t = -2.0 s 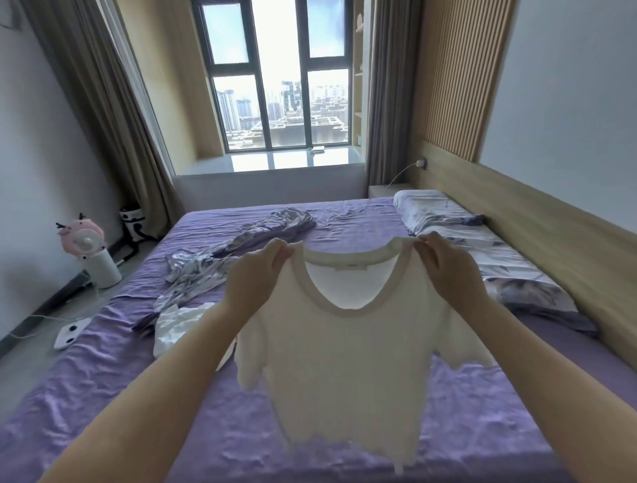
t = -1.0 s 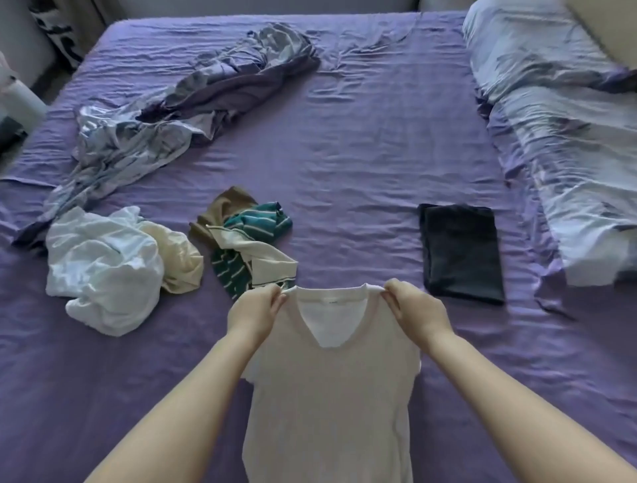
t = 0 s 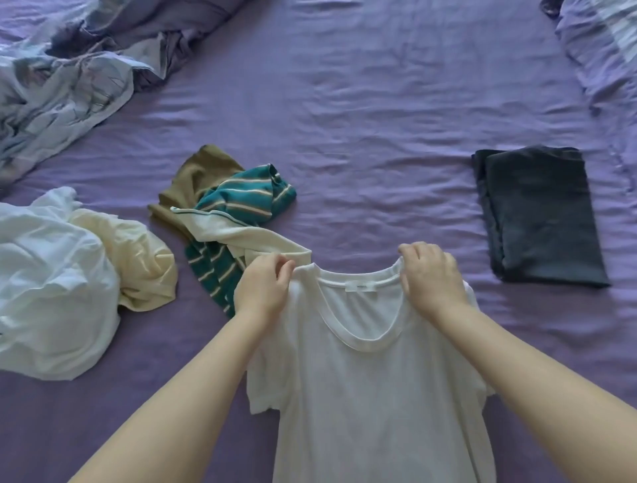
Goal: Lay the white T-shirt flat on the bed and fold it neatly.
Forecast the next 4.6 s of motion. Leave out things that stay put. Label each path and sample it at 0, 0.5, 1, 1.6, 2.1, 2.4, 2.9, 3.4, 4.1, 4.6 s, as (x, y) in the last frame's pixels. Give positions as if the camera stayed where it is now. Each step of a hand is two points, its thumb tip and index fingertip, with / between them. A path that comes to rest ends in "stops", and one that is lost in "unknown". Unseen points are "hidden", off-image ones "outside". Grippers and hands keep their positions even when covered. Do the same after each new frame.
white T-shirt: (376, 418) (359, 416) (369, 417) (364, 367) (372, 379) (389, 390) (400, 371) (391, 364) (398, 368) (391, 374)
green striped polo shirt: (227, 224) (225, 231) (195, 241) stops
left hand: (288, 260)/(288, 263) (236, 266)/(223, 247) (268, 275)/(261, 244) (272, 231)/(267, 226) (393, 296)/(414, 276) (419, 259)/(459, 227) (427, 225)/(430, 225) (467, 263)/(459, 263) (463, 257)/(456, 235) (469, 281)/(473, 265)
right hand: (412, 269)/(406, 254) (306, 269)/(288, 248) (436, 289)/(432, 258) (427, 230)/(432, 224) (452, 283)/(450, 271) (468, 271)/(469, 265) (490, 257)/(501, 260) (516, 274)/(526, 253) (489, 316)/(498, 318) (503, 335)/(532, 325)

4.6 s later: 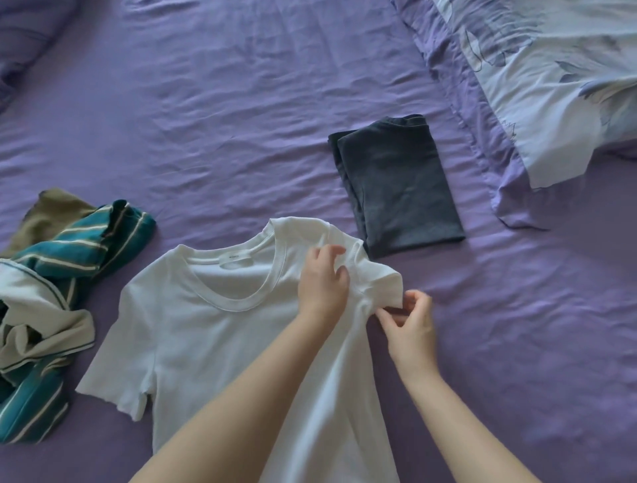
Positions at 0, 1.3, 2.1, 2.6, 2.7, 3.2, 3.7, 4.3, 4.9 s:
white T-shirt: (274, 383) (253, 400) (260, 388) (266, 418) (267, 415) (257, 436) (244, 462) (252, 442) (253, 457)
left hand: (338, 268)/(342, 252) (93, 352)/(85, 356) (156, 430)/(164, 390) outside outside outside outside outside outside
right hand: (379, 312)/(400, 296) (159, 367)/(146, 321) (183, 452)/(190, 393) outside outside outside outside outside outside

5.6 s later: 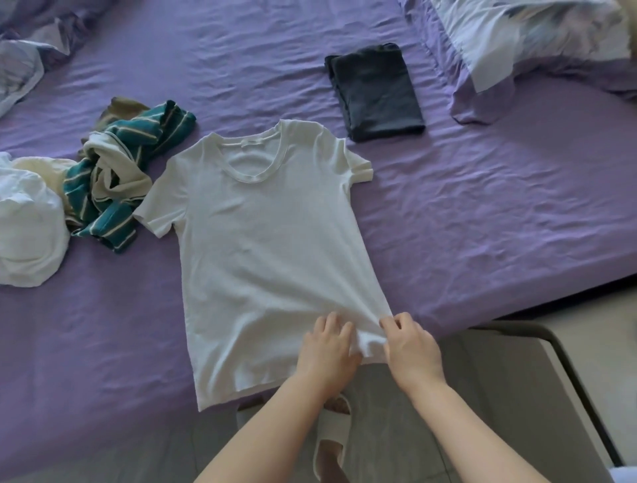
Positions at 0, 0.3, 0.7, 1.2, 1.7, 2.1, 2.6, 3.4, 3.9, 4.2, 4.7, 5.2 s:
white T-shirt: (274, 259) (272, 255) (271, 253) (270, 246) (267, 239) (266, 222) (267, 216) (262, 220) (269, 228) (269, 230) (255, 221) (248, 218)
left hand: (359, 348)/(348, 323) (331, 326)/(324, 312) (201, 312)/(200, 281) (265, 313)/(282, 276) (310, 235)/(308, 218) (347, 188)/(336, 167) (370, 211)/(359, 192) (299, 177)/(302, 167) (308, 201)/(301, 169) (249, 206)/(248, 187) (160, 197)/(151, 169) (170, 163)/(169, 178)
right hand: (391, 339)/(384, 325) (369, 318)/(366, 297) (357, 269)/(339, 243) (313, 313)/(304, 279) (320, 217)/(312, 193) (345, 153)/(337, 141) (364, 150)/(338, 134) (329, 141)/(319, 143) (327, 210)/(323, 201) (291, 198)/(287, 192) (213, 199)/(194, 184) (210, 198)/(198, 183)

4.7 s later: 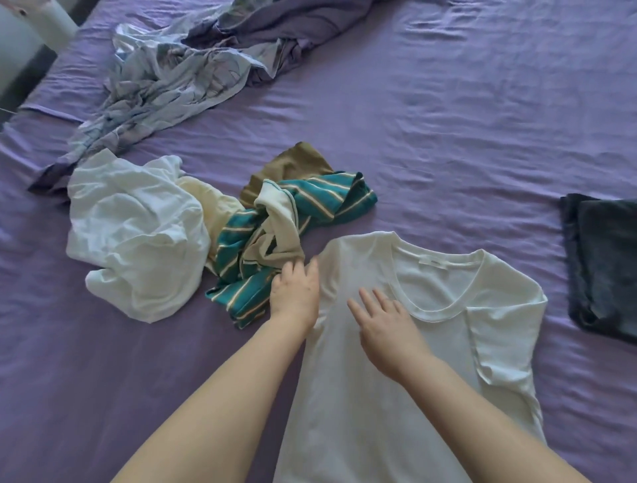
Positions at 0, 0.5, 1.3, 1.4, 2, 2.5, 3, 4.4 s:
white T-shirt: (413, 388) (409, 386) (415, 393) (415, 394) (409, 391) (409, 413) (415, 427) (422, 454)
left hand: (306, 287)/(310, 249) (341, 266)/(330, 279) (333, 331)/(351, 296) (335, 333)/(350, 295) (388, 349)/(378, 301) outside outside outside
right hand: (367, 322)/(350, 289) (361, 316)/(352, 286) (380, 335)/(357, 300) (382, 338)/(357, 303) (425, 376)/(442, 334) outside outside outside

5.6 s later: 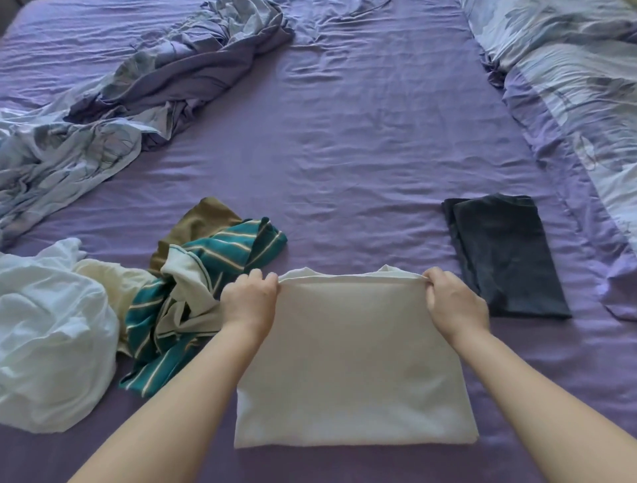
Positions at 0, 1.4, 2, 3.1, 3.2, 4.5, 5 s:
white T-shirt: (353, 359) (335, 351) (332, 350) (303, 346) (302, 348) (305, 347) (421, 289)
left hand: (275, 280)/(268, 280) (435, 420)/(448, 382) (424, 325)/(443, 304) (253, 286)/(249, 303) (245, 302)/(244, 311) (278, 318)/(280, 316) (392, 262)/(398, 251)
right hand: (434, 280)/(428, 280) (422, 304)/(406, 269) (439, 366)/(454, 331) (261, 407)/(268, 355) (248, 414)/(253, 364) (330, 323)/(321, 322) (476, 254)/(466, 237)

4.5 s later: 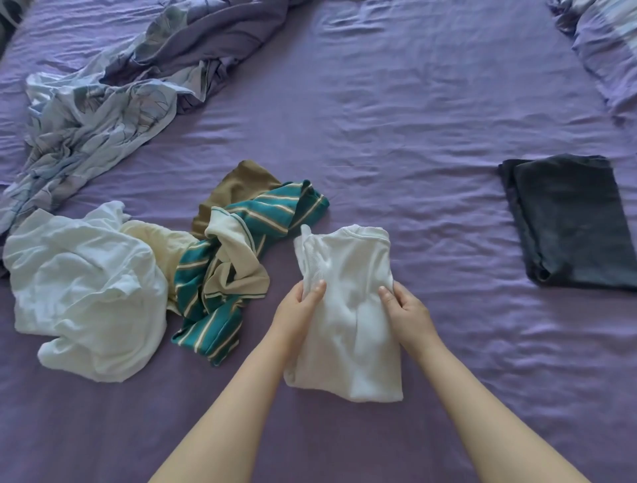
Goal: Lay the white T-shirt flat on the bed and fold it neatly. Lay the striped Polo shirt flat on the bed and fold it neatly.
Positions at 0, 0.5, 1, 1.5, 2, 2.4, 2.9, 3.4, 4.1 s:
white T-shirt: (348, 314) (481, 256) (573, 227) (546, 230) (571, 221) (556, 218) stops
green striped polo shirt: (239, 254) (239, 254) (239, 254) (239, 254) (239, 254) (239, 254) (230, 240) (212, 256) hidden
left hand: (327, 280)/(326, 280) (455, 222)/(462, 212) (567, 196)/(553, 181) (573, 238)/(556, 201) (513, 252)/(506, 225) (347, 269)/(338, 246) (219, 256)/(220, 211) (215, 175)/(218, 174) unknown
right hand: (380, 288)/(370, 287) (555, 215)/(541, 197) outside (579, 229)/(602, 198) (534, 231)/(550, 215) (388, 255)/(396, 230) (241, 251)/(248, 230) (255, 186)/(256, 190) unknown

